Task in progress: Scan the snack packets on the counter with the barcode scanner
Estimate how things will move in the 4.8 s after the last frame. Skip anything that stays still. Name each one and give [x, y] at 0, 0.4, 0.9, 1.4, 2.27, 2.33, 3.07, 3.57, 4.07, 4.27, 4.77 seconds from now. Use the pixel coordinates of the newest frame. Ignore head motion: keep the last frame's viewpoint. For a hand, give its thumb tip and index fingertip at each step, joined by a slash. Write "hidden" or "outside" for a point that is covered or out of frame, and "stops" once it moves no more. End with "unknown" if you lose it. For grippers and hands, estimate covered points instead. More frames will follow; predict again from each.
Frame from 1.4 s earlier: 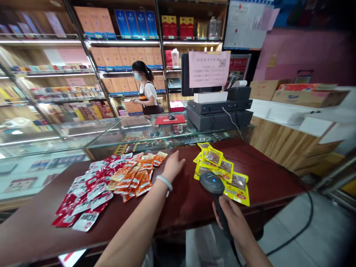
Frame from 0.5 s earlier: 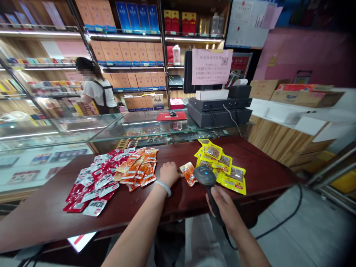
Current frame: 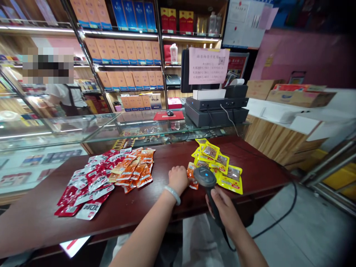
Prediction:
handheld barcode scanner: [206, 181] [201, 181] [218, 181] [208, 174] [179, 147] [180, 146] [182, 144] [179, 147] [182, 145] stops
orange snack packet: [192, 174] [184, 173] [206, 158] [189, 149] [179, 150] [178, 151] [178, 151] [178, 151] [178, 151] [178, 151] hidden
orange snack packet: hidden hidden hidden hidden [147, 151] [150, 150] [146, 146] [143, 143] [162, 146] [170, 151] [175, 151]
left hand: [191, 179]/[183, 173] [180, 177]/[176, 172] [197, 160]/[193, 159] [183, 153]/[183, 151] [151, 158]/[144, 154] [150, 156]/[146, 153] unknown
right hand: [211, 189]/[207, 195] [207, 189]/[203, 196] [222, 189]/[216, 195] [213, 179]/[210, 189] [179, 143]/[177, 150] [181, 141]/[179, 149] [185, 145]/[185, 152] [183, 148]/[182, 154] [186, 145]/[183, 151] [186, 145]/[184, 151] [186, 144]/[186, 152]

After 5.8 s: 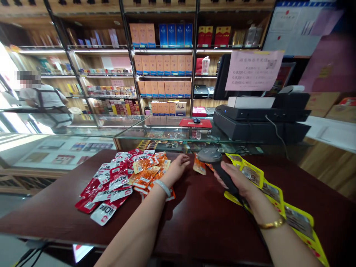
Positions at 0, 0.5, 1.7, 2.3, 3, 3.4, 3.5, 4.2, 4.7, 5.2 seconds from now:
handheld barcode scanner: [214, 159] [211, 159] [204, 167] stops
orange snack packet: [164, 166] [172, 174] [211, 156] stops
orange snack packet: hidden hidden [184, 170] [183, 160] [199, 177] [199, 177] [199, 177] hidden hidden hidden
orange snack packet: hidden hidden hidden hidden [176, 174] [181, 167] [182, 167] [195, 179] stops
orange snack packet: hidden hidden [175, 187] [175, 187] [175, 187] [175, 187] [175, 187] [176, 189] [181, 172] hidden
left hand: [187, 161]/[187, 158] [180, 170]/[181, 163] [183, 171]/[177, 160] [176, 158]/[175, 158] [176, 178]/[172, 167] [181, 168]/[177, 161] [179, 167]/[177, 161] [179, 188]/[179, 181] [178, 159]/[178, 164] unknown
right hand: [220, 162]/[215, 170] [218, 162]/[217, 174] [210, 168]/[210, 177] [212, 167]/[212, 175] [210, 169]/[212, 177] [210, 169]/[213, 178] [210, 169]/[212, 178] [211, 168]/[212, 177] [208, 172]/[210, 179] [210, 170]/[211, 179]

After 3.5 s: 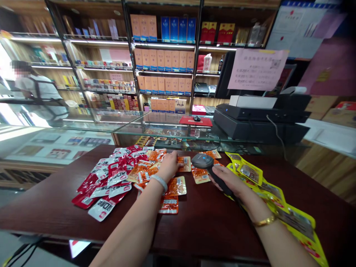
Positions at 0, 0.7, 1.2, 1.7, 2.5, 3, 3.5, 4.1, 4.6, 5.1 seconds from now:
handheld barcode scanner: [206, 164] [207, 163] [204, 166] [205, 165] [204, 167] [203, 168] [204, 168] [204, 167] [202, 171] [206, 166]
orange snack packet: [184, 164] [198, 176] [198, 176] [198, 176] hidden hidden hidden hidden hidden hidden
orange snack packet: [176, 186] [178, 186] [182, 170] hidden hidden hidden hidden hidden hidden hidden
orange snack packet: hidden hidden hidden hidden hidden hidden [168, 173] [172, 169] [181, 169] [193, 170]
left hand: [180, 164]/[178, 158] [179, 185]/[179, 178] [179, 156]/[179, 162] unknown
right hand: [212, 167]/[213, 177] [213, 166]/[213, 175] [210, 170]/[211, 177] [211, 168]/[211, 177] [211, 170]/[212, 178] [210, 172]/[210, 179] [211, 171]/[212, 179] [212, 171]/[211, 178] [209, 174]/[208, 181] [213, 170]/[213, 178]

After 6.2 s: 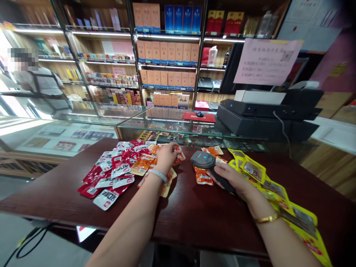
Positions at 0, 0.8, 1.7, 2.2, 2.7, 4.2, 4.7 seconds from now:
handheld barcode scanner: [206, 162] [204, 166] [205, 165] [208, 160] [208, 160] [191, 150] [192, 148]
orange snack packet: [178, 154] hidden [188, 167] hidden hidden hidden hidden
orange snack packet: [167, 183] [167, 183] [175, 183] [187, 162] [192, 164] [188, 171] [188, 171]
right hand: [212, 167]/[212, 174] [211, 170]/[210, 176] [211, 170]/[211, 177] [214, 166]/[214, 173] [214, 166]/[215, 173] [196, 155]/[198, 161] [193, 153]/[194, 162]

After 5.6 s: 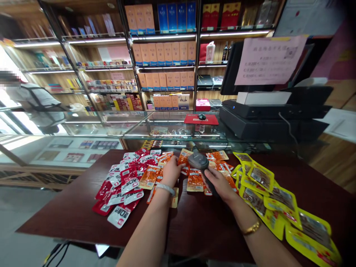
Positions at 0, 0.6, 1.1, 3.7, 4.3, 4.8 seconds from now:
handheld barcode scanner: [200, 164] [200, 165] [200, 165] [197, 170] [185, 181] [186, 197]
orange snack packet: hidden [174, 159] [182, 163] hidden hidden hidden
orange snack packet: [174, 197] [174, 197] [174, 197] [174, 197] [174, 197] [165, 202]
left hand: [184, 164]/[179, 162] [186, 172]/[179, 161] [187, 170]/[176, 160] unknown
right hand: [204, 170]/[205, 177] [203, 172]/[205, 178] [204, 171]/[204, 176] [203, 176]/[203, 181] [193, 187]/[195, 192] [193, 205]/[195, 211]

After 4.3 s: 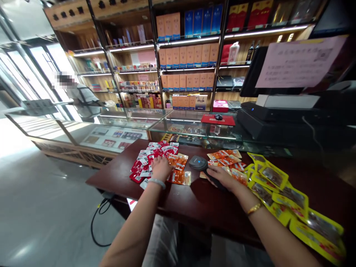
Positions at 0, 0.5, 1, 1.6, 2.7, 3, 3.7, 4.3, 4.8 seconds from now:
handheld barcode scanner: [200, 165] [200, 177] [205, 180] [221, 175] [210, 174] [215, 173] [226, 167] [214, 175] [236, 177]
orange snack packet: [181, 177] [182, 179] [186, 171] [208, 168] hidden hidden hidden hidden hidden
orange snack packet: [181, 160] [181, 160] [181, 160] [181, 160] [193, 172] [195, 158] [214, 175] [216, 199] [216, 199]
orange snack packet: [172, 160] [172, 160] [172, 160] [172, 160] [172, 160] [172, 160] [172, 160] [188, 167] [228, 166]
left hand: [174, 163]/[167, 160] [180, 178]/[179, 167] [186, 178]/[181, 170] [208, 166]/[207, 156] [192, 176]/[187, 167] [194, 165]/[190, 158] [213, 164]/[208, 151] [185, 170]/[180, 164] [216, 172]/[212, 165]
right hand: [206, 170]/[207, 176] [205, 183]/[206, 189] [208, 187]/[208, 194] [225, 183]/[223, 190] [213, 179]/[213, 188] [219, 178]/[218, 186] [229, 175]/[227, 183] [221, 182]/[217, 188] [242, 186]/[238, 194]

